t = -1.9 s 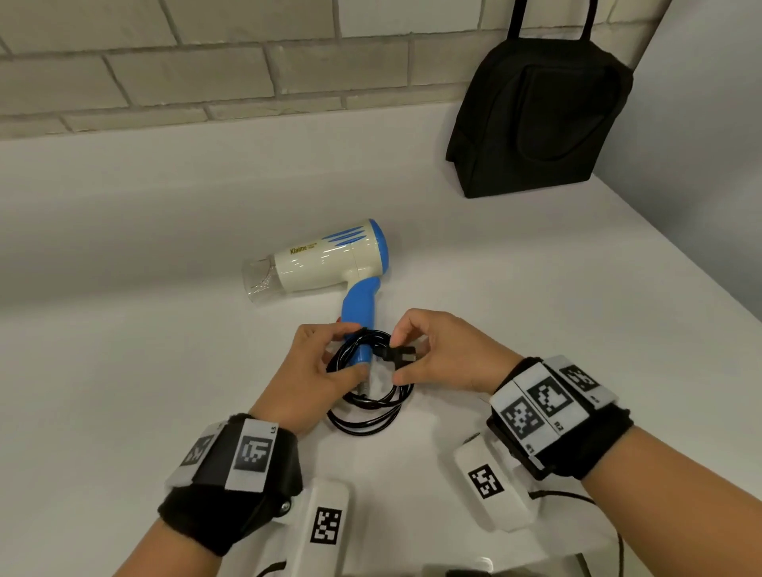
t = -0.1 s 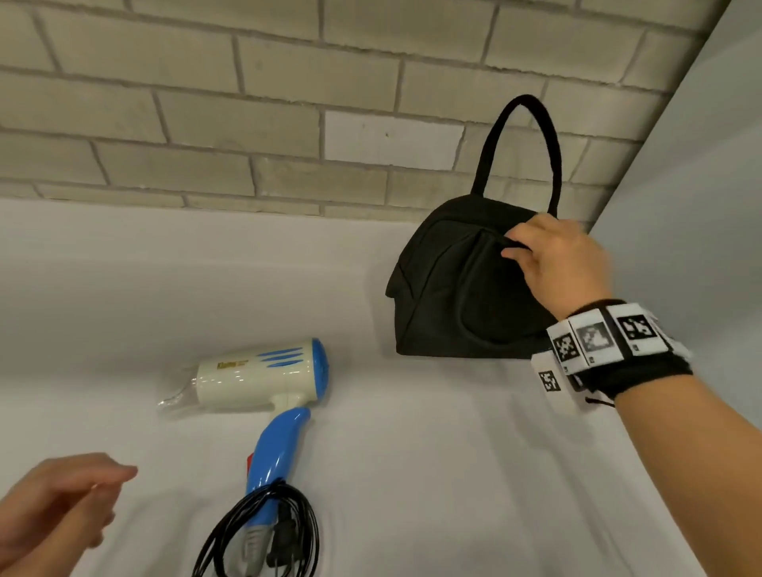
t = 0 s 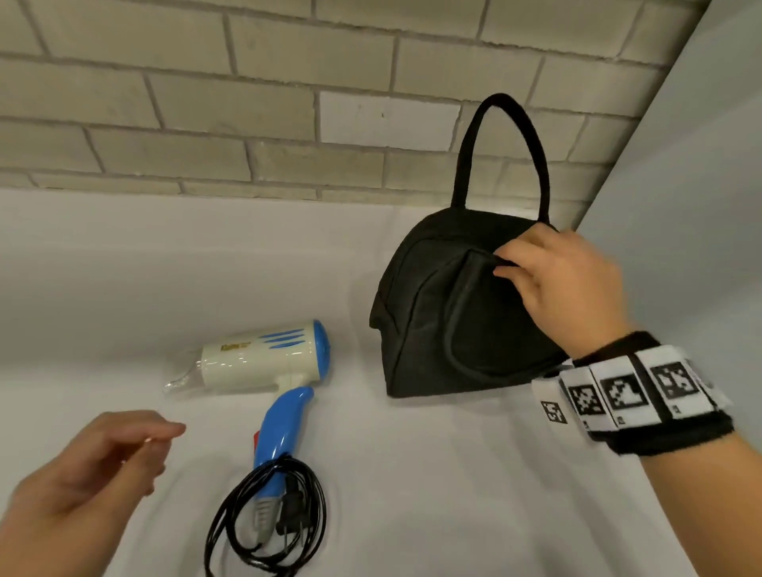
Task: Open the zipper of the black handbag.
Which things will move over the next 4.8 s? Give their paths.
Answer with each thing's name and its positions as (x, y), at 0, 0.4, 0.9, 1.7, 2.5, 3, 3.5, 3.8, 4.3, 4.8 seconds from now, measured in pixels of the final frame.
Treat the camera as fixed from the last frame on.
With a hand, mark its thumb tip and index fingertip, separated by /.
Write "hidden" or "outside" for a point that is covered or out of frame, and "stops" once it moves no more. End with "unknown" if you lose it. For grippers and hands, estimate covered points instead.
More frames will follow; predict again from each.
black handbag: (467, 307) (448, 448) (453, 422) (455, 408) (436, 412) (440, 399) (442, 399) (485, 417) stops
left hand: (174, 451)/(182, 444) (383, 485)/(354, 321) (385, 464)/(317, 340) (363, 459)/(354, 357) (536, 483)/(545, 455) (549, 478)/(553, 489) (588, 467)/(587, 477) (540, 293)/(593, 285) (564, 327)/(551, 314) (555, 309)/(558, 311)
right hand: (504, 264)/(499, 258) (485, 406)/(460, 371) (562, 403)/(539, 404) (570, 372)/(549, 380) (577, 368)/(573, 396) (603, 351)/(615, 383) (540, 324)/(561, 363) (554, 311)/(582, 347) (549, 290)/(568, 328) (541, 369)/(549, 356)

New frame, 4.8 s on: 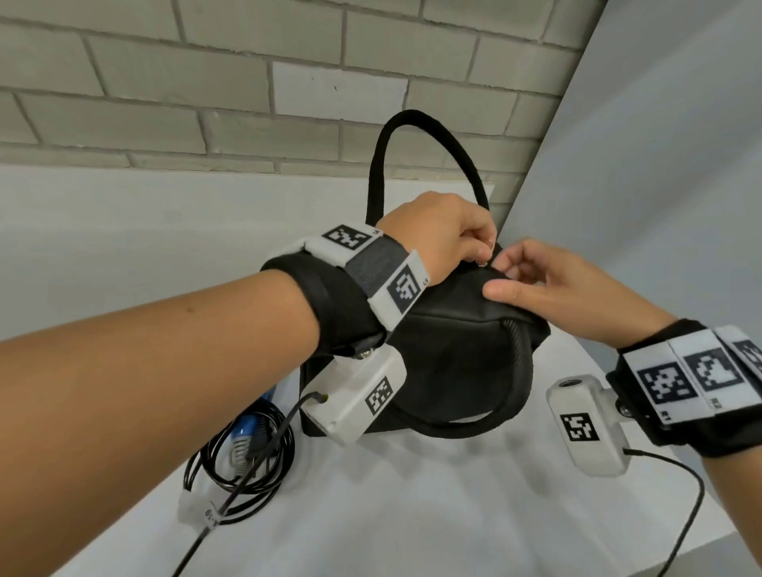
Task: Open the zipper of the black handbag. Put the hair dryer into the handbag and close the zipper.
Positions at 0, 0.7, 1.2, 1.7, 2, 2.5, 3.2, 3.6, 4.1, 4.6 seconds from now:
white and blue hair dryer with black cord: (248, 425) (248, 425) (248, 425) (248, 425) (248, 425) (248, 425) (237, 319) (177, 295) hidden hidden
black handbag: (438, 333) (442, 326) (439, 319) (414, 318) (415, 323) (398, 329) stops
left hand: (488, 238)/(491, 242) (313, 303)/(327, 314) (322, 311)/(346, 311) (340, 244)/(373, 219) (328, 255)/(369, 242) (308, 420)/(255, 380) (279, 376)/(268, 399) (224, 389)/(222, 392) (363, 275)/(356, 222) (513, 259)/(477, 194)
right hand: (477, 283)/(485, 277) (530, 258)/(531, 277) (496, 280)/(491, 264) (463, 352)/(475, 344) (451, 348)/(424, 309) unknown

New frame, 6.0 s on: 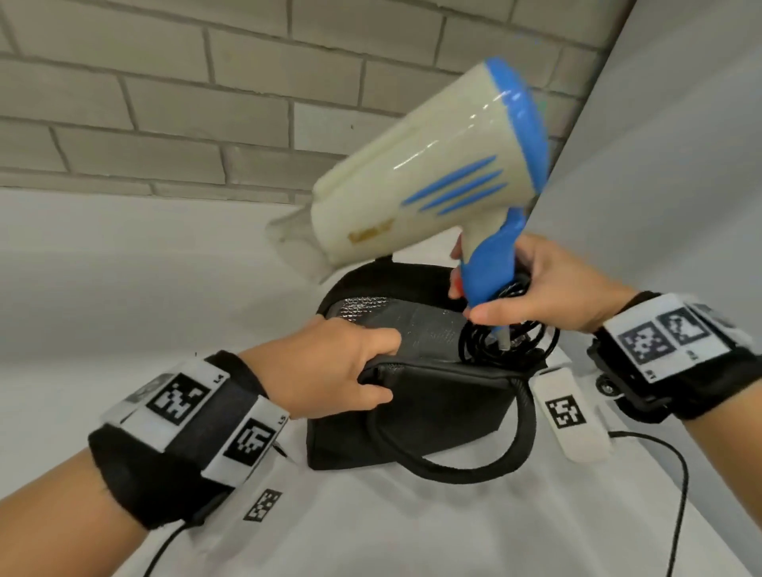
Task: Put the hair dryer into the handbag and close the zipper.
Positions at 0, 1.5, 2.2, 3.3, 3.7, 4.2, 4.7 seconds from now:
white and blue hair dryer with black cord: (452, 190) (409, 233) (343, 327) (319, 285) (319, 285) (319, 285) hidden
black handbag: (419, 375) (382, 380) (373, 366) (368, 342) (373, 338) (366, 336) (371, 344)
left hand: (400, 389)/(374, 376) (327, 362)/(341, 354) (309, 359)/(326, 301) (294, 254)/(293, 289) (303, 270)/(302, 256) (292, 268)/(314, 277) (411, 309)/(372, 337)
right hand: (468, 321)/(454, 261) (466, 339)/(434, 304) (421, 361)/(395, 341) (392, 300)/(373, 278) (460, 326)/(453, 321) (454, 295)/(447, 293) (447, 287)/(454, 278)

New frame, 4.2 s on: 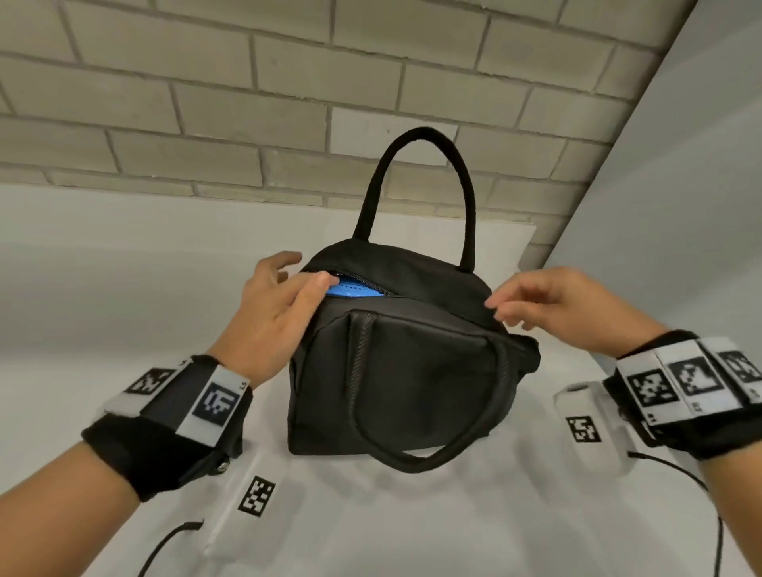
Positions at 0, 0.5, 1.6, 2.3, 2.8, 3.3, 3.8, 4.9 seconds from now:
black handbag: (402, 347) (407, 355) (412, 354) (402, 352) (402, 341) (398, 344) (403, 349) (394, 363)
left hand: (331, 276)/(351, 284) (452, 323)/(408, 348) (420, 298)/(416, 239) (303, 363)/(305, 376) (278, 336)/(268, 349) (276, 371)/(283, 354) (299, 376)/(292, 351) (308, 377)/(299, 380)
right hand: (493, 307)/(486, 306) (484, 298)/(492, 289) (493, 318)/(505, 331) (307, 372)/(278, 319) (303, 371)/(305, 352) (280, 341)/(281, 343) (279, 349)/(283, 357) (329, 304)/(329, 322)

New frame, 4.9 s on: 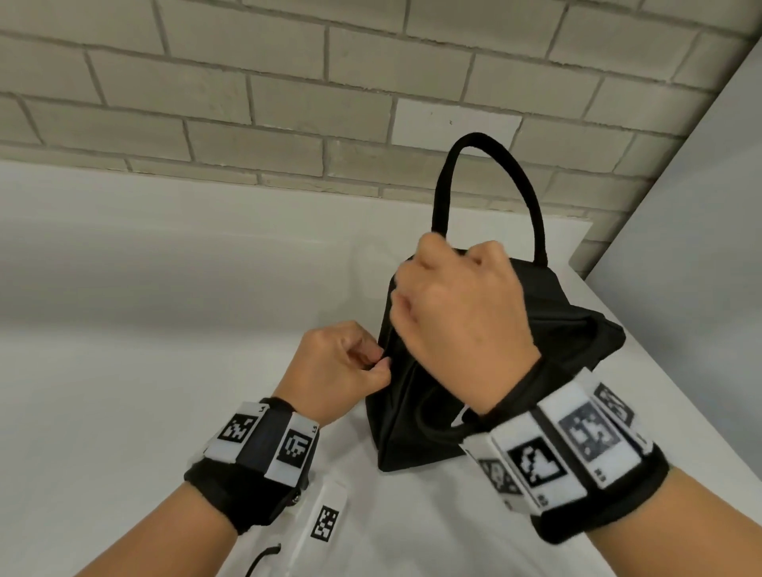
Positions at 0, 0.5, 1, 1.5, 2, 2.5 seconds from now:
black handbag: (482, 351) (454, 364) (448, 358) (463, 349) (465, 340) (484, 340)
left hand: (389, 361)/(386, 364) (386, 375)/(382, 384) (380, 371)/(376, 381) (365, 357)/(358, 363) (353, 331)/(351, 331) (488, 303)/(479, 290)
right hand: (421, 291)/(423, 308) (404, 309)/(424, 314) (425, 266)/(434, 275) (519, 244)/(531, 255) (547, 255)/(566, 259) (544, 258)/(561, 271)

